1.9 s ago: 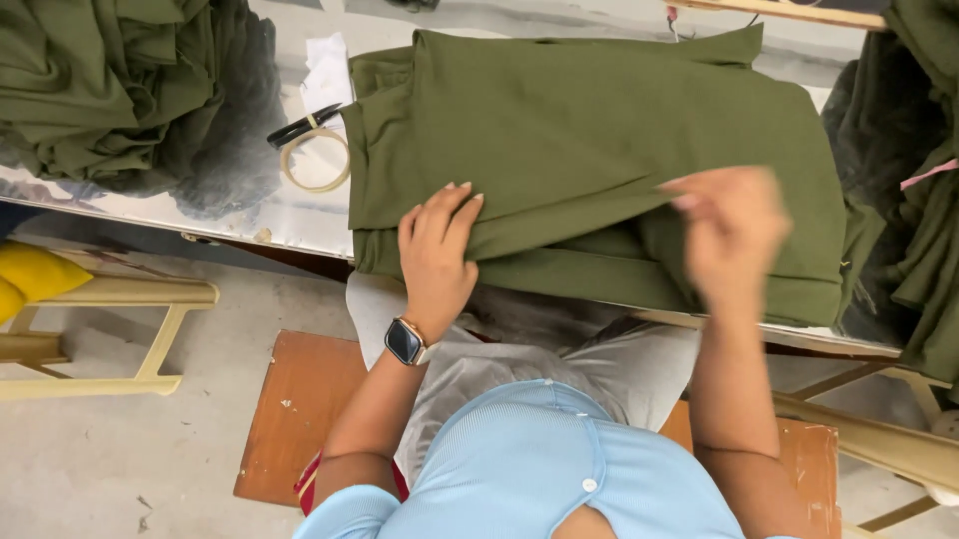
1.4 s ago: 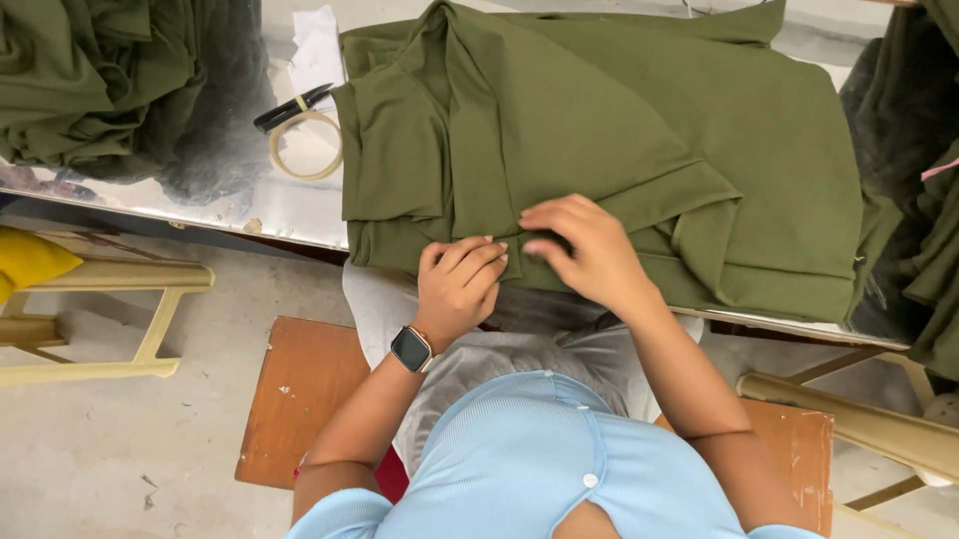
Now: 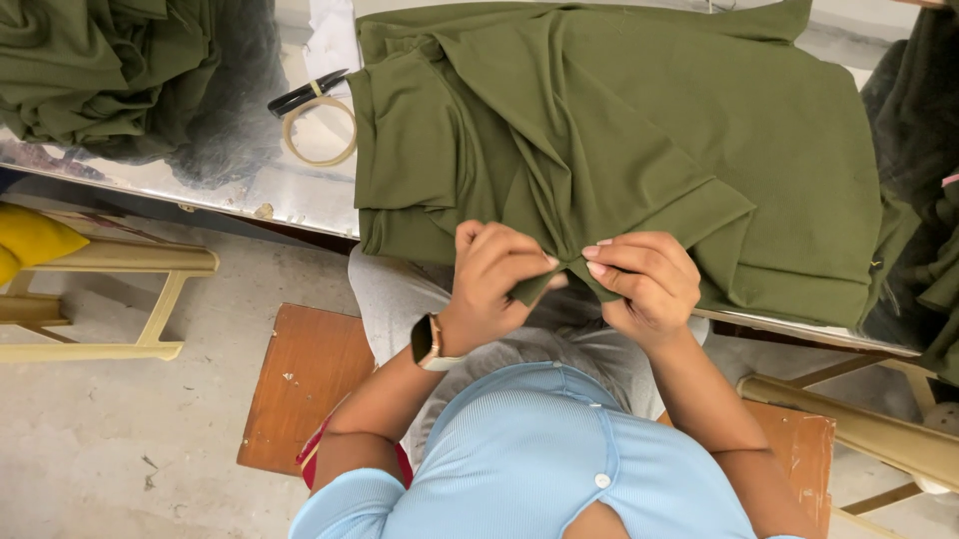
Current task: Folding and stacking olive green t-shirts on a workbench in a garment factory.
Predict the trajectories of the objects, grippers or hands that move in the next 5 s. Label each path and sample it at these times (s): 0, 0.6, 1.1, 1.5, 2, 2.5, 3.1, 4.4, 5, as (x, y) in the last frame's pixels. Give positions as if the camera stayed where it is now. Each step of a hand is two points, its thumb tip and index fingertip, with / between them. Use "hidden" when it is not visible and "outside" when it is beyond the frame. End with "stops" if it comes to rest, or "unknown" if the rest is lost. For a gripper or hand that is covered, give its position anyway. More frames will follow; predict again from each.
olive green t-shirt: (614, 153) (616, 155) (636, 145) (632, 147) (635, 155) (635, 158) (639, 158) (637, 162) (619, 151)
left hand: (551, 262)/(555, 266) (526, 278)/(557, 278) (396, 207)/(409, 202) (745, 338)/(779, 276) (641, 260)/(677, 248) (677, 273)/(676, 269) (668, 260)/(663, 247) (666, 260)/(657, 237) (483, 194)/(474, 177)
right hand: (591, 257)/(590, 271) (598, 259)/(597, 271) (707, 280)/(722, 219) (808, 290)/(813, 277) (746, 262)/(742, 275) (719, 283)/(720, 299) (700, 283)/(704, 278) (704, 276)/(694, 279) (821, 242)/(812, 235)

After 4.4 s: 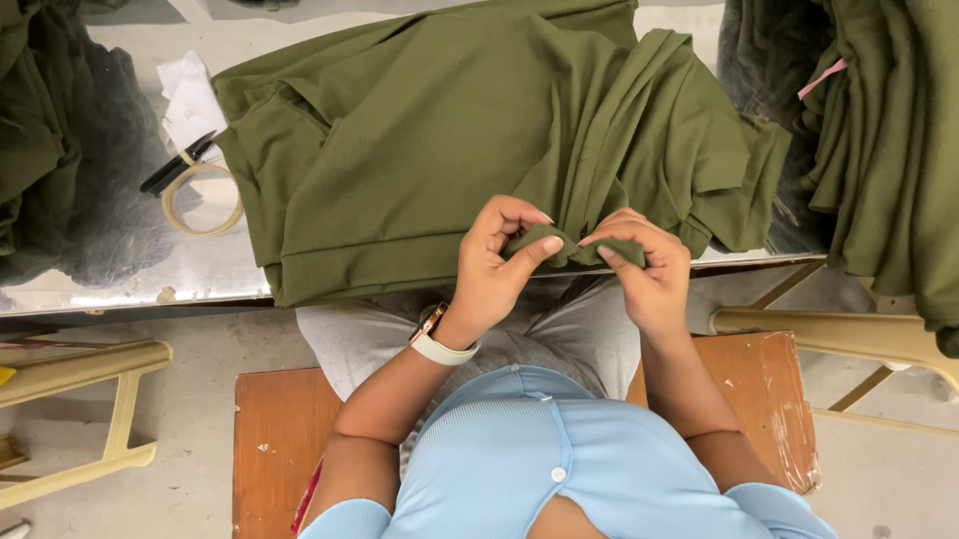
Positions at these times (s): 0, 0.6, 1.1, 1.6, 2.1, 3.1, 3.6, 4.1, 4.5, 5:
olive green t-shirt: (494, 153) (494, 143) (482, 158) (470, 161) (462, 154) stops
left hand: (555, 237)/(540, 218) (354, 224)/(340, 209) (289, 285)/(292, 255) (417, 260)/(415, 256) (430, 256)/(458, 253) (458, 278)/(474, 279) (463, 279)/(468, 277) (467, 290)/(461, 287) (456, 266)/(459, 266) (442, 263)/(450, 267)
right hand: (595, 242)/(586, 247) (694, 180)/(687, 175) (481, 244)/(478, 218) (437, 228)/(449, 226) (481, 251)/(485, 220) (516, 270)/(521, 282) (499, 264)/(521, 281) (499, 275)/(519, 289) (483, 247)/(475, 255) (469, 257)/(461, 264)

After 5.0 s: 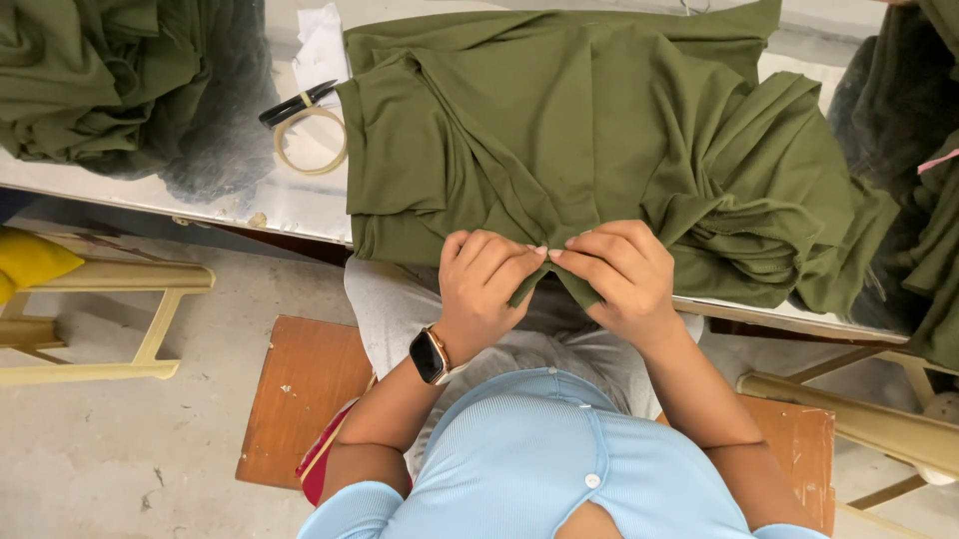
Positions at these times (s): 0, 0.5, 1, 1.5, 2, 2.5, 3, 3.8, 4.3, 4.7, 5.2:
olive green t-shirt: (592, 150) (594, 165) (596, 163) (593, 167) (592, 165) (602, 162) (600, 163) (601, 185) (501, 215) (423, 208) (305, 318)
left hand: (542, 250)/(547, 256) (533, 265)/(549, 261) (532, 264)/(541, 272) (517, 261)/(540, 268) (541, 272)/(556, 277) (547, 268)/(562, 273) (555, 266)/(561, 263) (482, 235)/(493, 239) (420, 211)/(419, 211) (317, 309)/(310, 304) (441, 357)/(437, 336)
right hand: (572, 250)/(559, 255) (576, 256)/(574, 273) (586, 263)/(586, 282) (587, 256)/(587, 269) (581, 258)/(584, 268) (588, 248)/(582, 266) (597, 248)/(576, 261) (599, 244)/(558, 188) (467, 258)/(406, 180) (407, 257)/(353, 227) (373, 295)/(373, 287)

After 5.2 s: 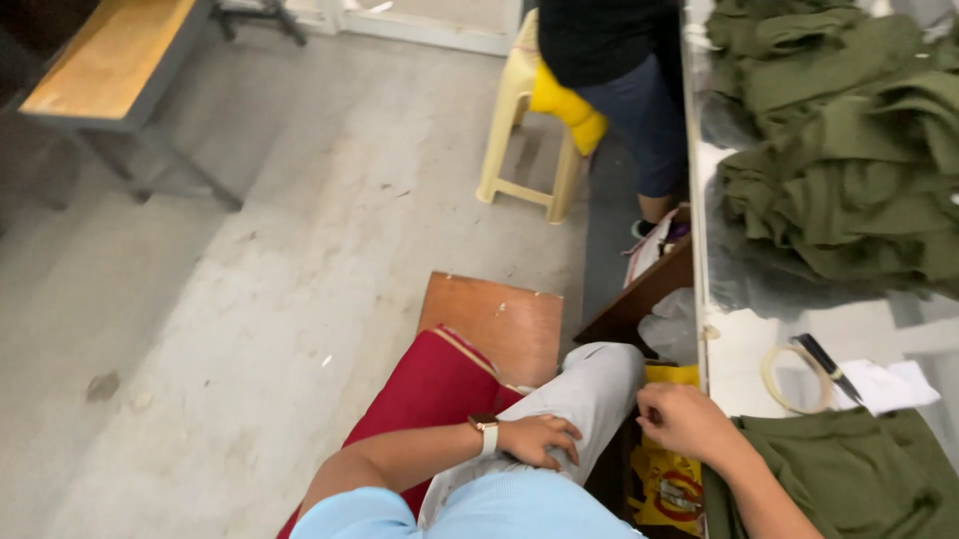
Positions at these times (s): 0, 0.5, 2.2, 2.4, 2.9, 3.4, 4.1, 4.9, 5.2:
left hand: (559, 471)/(577, 464) (565, 451)/(575, 475) (464, 446)/(473, 418) (465, 447)/(475, 416) (479, 423)/(477, 384) (458, 354)/(443, 332) stops
right hand: (642, 420)/(655, 423) (639, 396)/(642, 403) (614, 393)/(648, 407) (619, 402)/(654, 413) (627, 387)/(634, 387) (626, 394)/(637, 404) (628, 394)/(650, 409) stops

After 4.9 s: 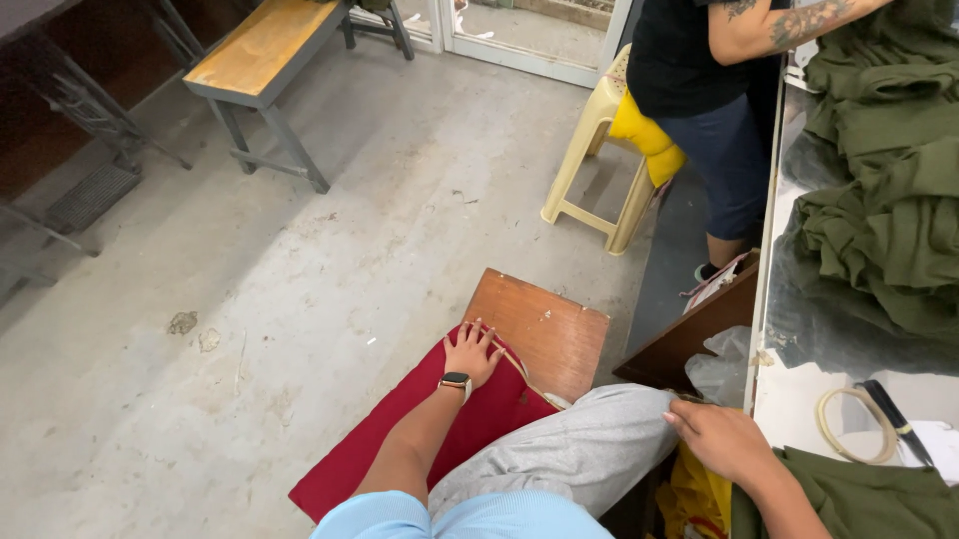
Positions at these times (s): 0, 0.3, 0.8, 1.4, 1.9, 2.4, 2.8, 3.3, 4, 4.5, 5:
left hand: (502, 349)/(493, 328) (502, 348)/(493, 329) (502, 349)/(492, 329) (504, 349)/(495, 329) (508, 348)/(499, 331) (520, 350)/(511, 329) (528, 343)/(514, 338) stops
right hand: (666, 415)/(687, 435) (666, 415)/(686, 434) (667, 416)/(683, 435) (667, 415)/(696, 433) (675, 414)/(668, 415) (675, 399)/(698, 422) outside unknown

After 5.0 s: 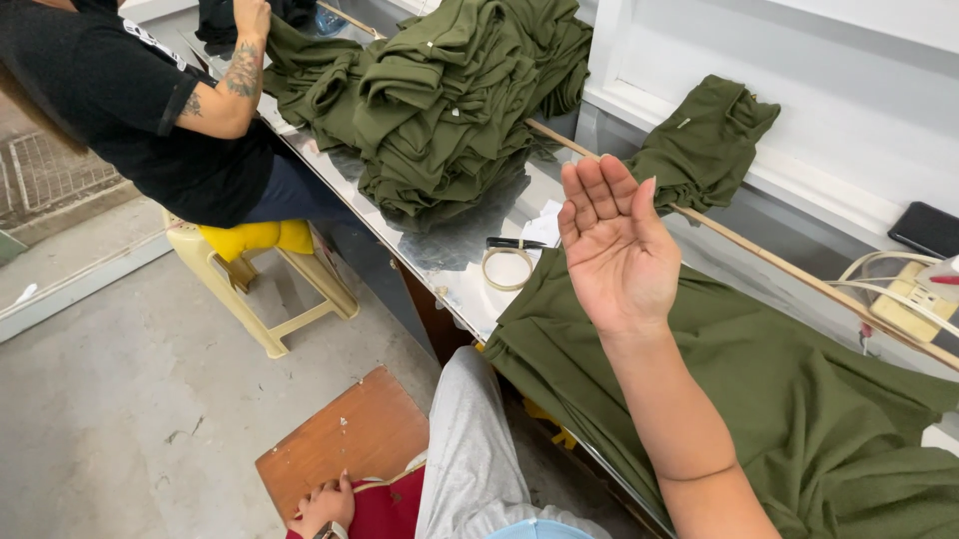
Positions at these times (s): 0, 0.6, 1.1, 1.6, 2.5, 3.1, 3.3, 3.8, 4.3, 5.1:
olive green t-shirt: (779, 416) (779, 416) (779, 416) (779, 416) (711, 404) (731, 377) (747, 373) (761, 364) (750, 352) (752, 355)
left hand: (342, 467)/(339, 483) (342, 466)/(339, 480) (343, 466)/(337, 481) (408, 401)/(405, 389) (547, 362)/(535, 306) (650, 413)/(652, 401) (646, 428)/(667, 408) (633, 402)/(632, 390) (652, 419)/(655, 412) (649, 421)/(649, 424)
right hand: (645, 185)/(606, 163) (606, 193)/(617, 187) (643, 188)/(644, 198) (834, 277)/(861, 272) (567, 348)/(569, 347) (659, 455)/(683, 416) (684, 430)/(678, 409) (680, 419)/(664, 407) (680, 423)/(663, 417) (674, 424)/(678, 432)

